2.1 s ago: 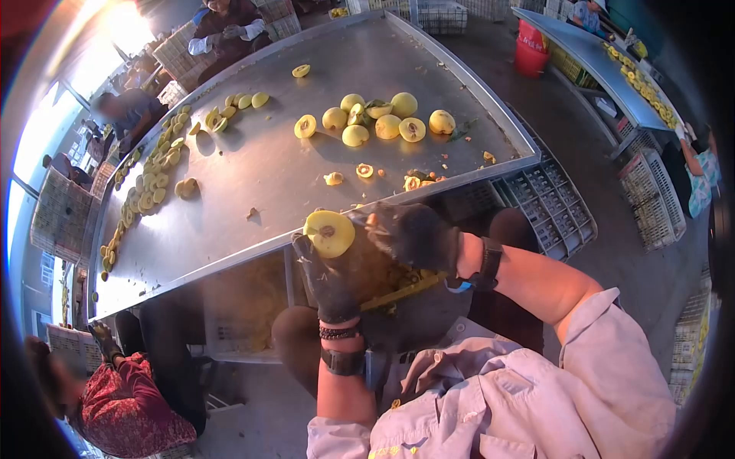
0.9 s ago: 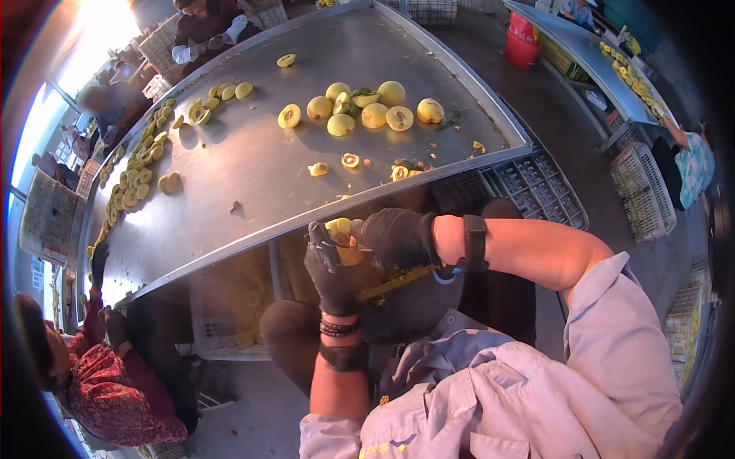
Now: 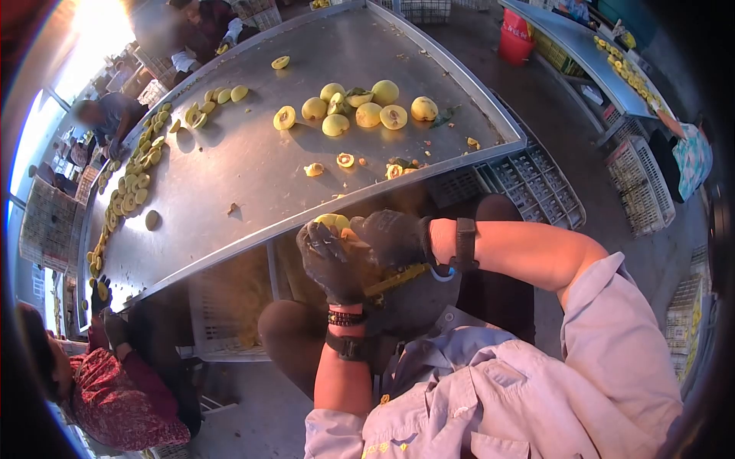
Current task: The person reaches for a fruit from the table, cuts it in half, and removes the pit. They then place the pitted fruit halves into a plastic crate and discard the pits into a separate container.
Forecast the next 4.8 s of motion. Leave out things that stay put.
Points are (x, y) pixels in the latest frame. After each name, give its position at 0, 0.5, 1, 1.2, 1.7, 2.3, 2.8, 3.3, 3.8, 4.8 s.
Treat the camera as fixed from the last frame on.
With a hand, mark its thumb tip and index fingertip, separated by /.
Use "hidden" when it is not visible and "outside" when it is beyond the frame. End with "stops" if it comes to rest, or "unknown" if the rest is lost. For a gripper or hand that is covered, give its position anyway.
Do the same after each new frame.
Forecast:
pitting knife: (350, 236) (356, 239) (360, 242) (361, 244) (363, 249) (357, 254) (345, 219) (380, 117) (324, 179) (315, 239)
yellow peach half: (333, 227) (337, 226) (344, 227) (342, 225) (347, 229) (348, 231) (235, 293) hidden hidden hidden
yellow peach half: (393, 117) (393, 117) (393, 117) (393, 117) (393, 117) (393, 117) (393, 117) (381, 130) (302, 224) (300, 240)
left hand: (326, 229)/(316, 221) (340, 229)/(318, 219) (329, 224)/(333, 224) (332, 224)/(332, 222) (342, 226)/(336, 222) (340, 230)/(338, 218) (230, 274)/(248, 259) (290, 227)/(306, 214) (319, 232)/(290, 207) (312, 245)/(278, 234)
right hand: (367, 255)/(364, 239) (363, 254)/(365, 245) (363, 263)/(375, 261) (361, 267)/(376, 267) (362, 261)/(367, 252) (355, 277)/(365, 281) (367, 236)/(347, 222) (383, 133)/(384, 121) (319, 222)/(321, 198) (335, 245)/(326, 233)

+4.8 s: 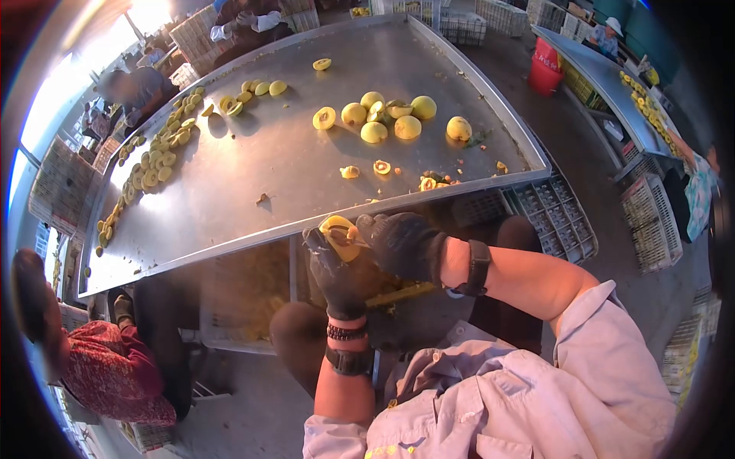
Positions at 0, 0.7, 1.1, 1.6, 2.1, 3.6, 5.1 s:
pitting knife: (353, 236) (384, 251) (379, 261) (364, 134) (349, 153) (372, 242) (385, 245)
yellow peach half: (338, 235) (365, 244) (337, 242) hidden hidden hidden hidden
yellow peach half: (373, 132) (373, 132) (373, 132) (368, 133) (352, 159) (356, 231) (370, 228)
left hand: (348, 242)/(319, 226) (348, 236)/(356, 232) (335, 235)/(325, 230) (312, 228)/(330, 219) (316, 221)/(337, 214) (359, 236)/(337, 216) (359, 224)/(351, 217)
right hand: (371, 245)/(364, 232) (388, 271)/(383, 259) (380, 279)/(384, 283) (372, 137)/(370, 132) (358, 165)/(347, 148) (378, 262)/(373, 241) (386, 257)/(387, 240)

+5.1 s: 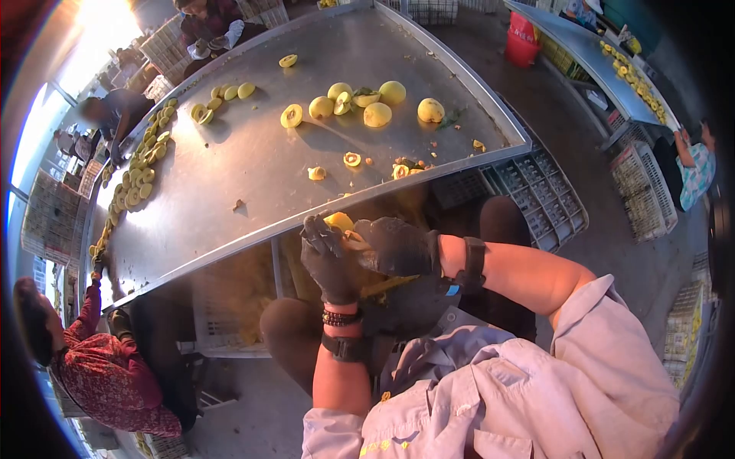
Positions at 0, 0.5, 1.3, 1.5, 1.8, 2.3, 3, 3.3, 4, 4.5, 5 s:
pitting knife: (356, 241) (354, 245) (309, 105) (296, 124) (286, 199) (315, 218) (335, 221) (334, 234) (339, 230) (333, 236) (343, 236)
yellow peach half: (339, 225) (313, 240) hidden hidden hidden hidden hidden hidden hidden hidden hidden
yellow peach half: (322, 108) (322, 108) (313, 111) (289, 131) (297, 225) (309, 229) (313, 229) (318, 230) (326, 227) (319, 232) (328, 227)
left hand: (327, 223)/(320, 215) (304, 242)/(311, 237) (262, 228)/(282, 218) (261, 228)/(280, 215) (306, 226)/(282, 206) (308, 229)/(301, 213) (336, 231)/(297, 211) (333, 234)/(290, 221) (341, 231)/(302, 219) (323, 234)/(295, 224) (309, 228)/(317, 221)
right hand: (358, 253)/(358, 236) (351, 258)/(359, 265) (320, 122)/(310, 107) (297, 134)/(296, 137) (296, 223)/(283, 218) (323, 229)/(321, 209) (345, 238)/(339, 221) (348, 251)/(340, 234) (357, 233)/(353, 225) (353, 256)/(342, 241) (359, 254)/(352, 237)

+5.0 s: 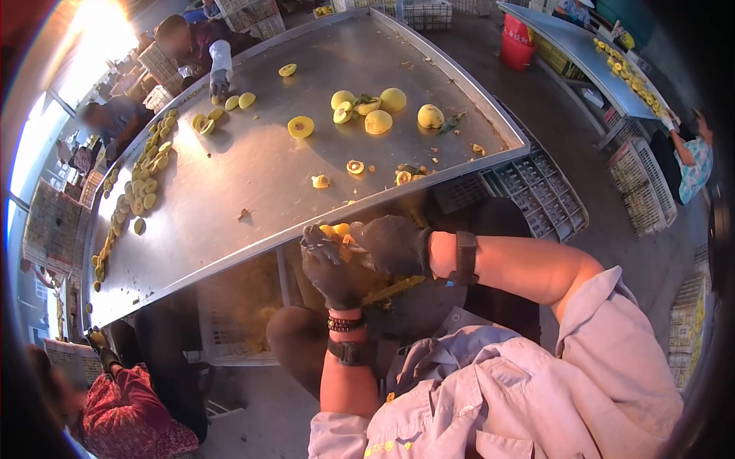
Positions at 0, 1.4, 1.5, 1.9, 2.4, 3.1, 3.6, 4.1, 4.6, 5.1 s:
pitting knife: (350, 242) (305, 142) (292, 128) (278, 146) (311, 232) (324, 242) (329, 237) (337, 238) (346, 246) (378, 249)
yellow peach half: (301, 126) (301, 126) (296, 124) (288, 158) (295, 250) (311, 234) (314, 229) (323, 230) (332, 232) (313, 244)
left hand: (317, 235)/(324, 229) (261, 254)/(284, 236) (264, 244)/(288, 231) (256, 247)/(278, 233) (310, 255)/(276, 243) (312, 244)/(287, 231) (323, 240)/(301, 228) (327, 239)/(299, 224) (317, 233)/(315, 228) (297, 244)/(287, 230)
right hand: (366, 260)/(358, 243) (319, 150)/(314, 141) (303, 134)/(300, 124) (284, 172)/(280, 160) (303, 246)/(303, 237) (333, 264)/(328, 247) (335, 258)/(333, 247) (349, 260)/(341, 247) (346, 263)/(350, 258) (384, 261)/(382, 249)

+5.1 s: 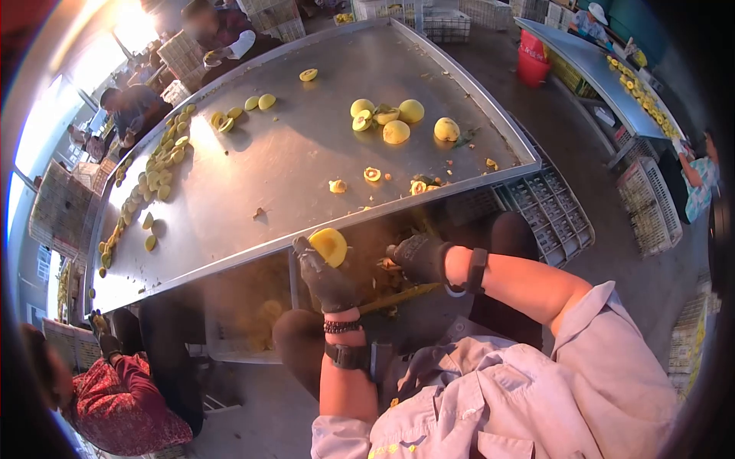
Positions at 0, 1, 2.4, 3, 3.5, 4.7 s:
pitting knife: (390, 255) (329, 137) (360, 239) (360, 234) (371, 247) (379, 231)
yellow peach half: (362, 120) (333, 145) (329, 241) (347, 234) (357, 239) (240, 289)
left hand: (314, 244)/(304, 231) (295, 232)/(312, 222) (341, 244)/(315, 234) (351, 236)/(338, 222) (352, 239)/(337, 225) (256, 267)/(276, 245)
right hand: (395, 267)/(394, 256) (338, 152)/(327, 137) (364, 259)/(365, 242) (372, 246)/(369, 237) (386, 268)/(378, 252) (403, 243)/(396, 231)

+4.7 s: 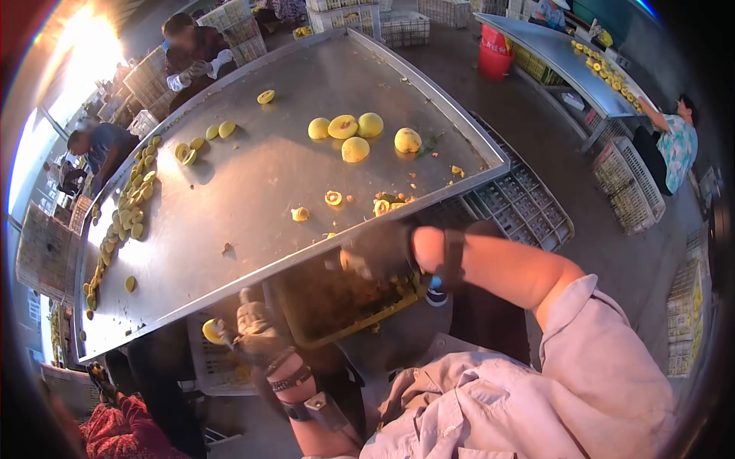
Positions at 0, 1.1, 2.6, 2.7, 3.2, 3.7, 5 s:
pitting knife: (342, 262) (321, 253) (332, 278) (335, 280) (338, 279) (337, 280) (341, 286)
yellow peach half: (355, 149) (302, 255) (320, 266) (320, 266) (319, 261) (318, 264) (326, 263)
left hand: (227, 309)/(244, 284) (291, 269)/(298, 254) (324, 277)/(297, 265) (317, 277)/(296, 262) (324, 271)/(303, 262) (327, 275)/(295, 264) (316, 269)/(313, 267)
right hand: (368, 271)/(360, 258) (313, 272)/(305, 239) (351, 294)/(342, 279) (351, 294)/(340, 277) (346, 295)/(343, 275) (347, 295)/(343, 282) (343, 305)/(342, 297)

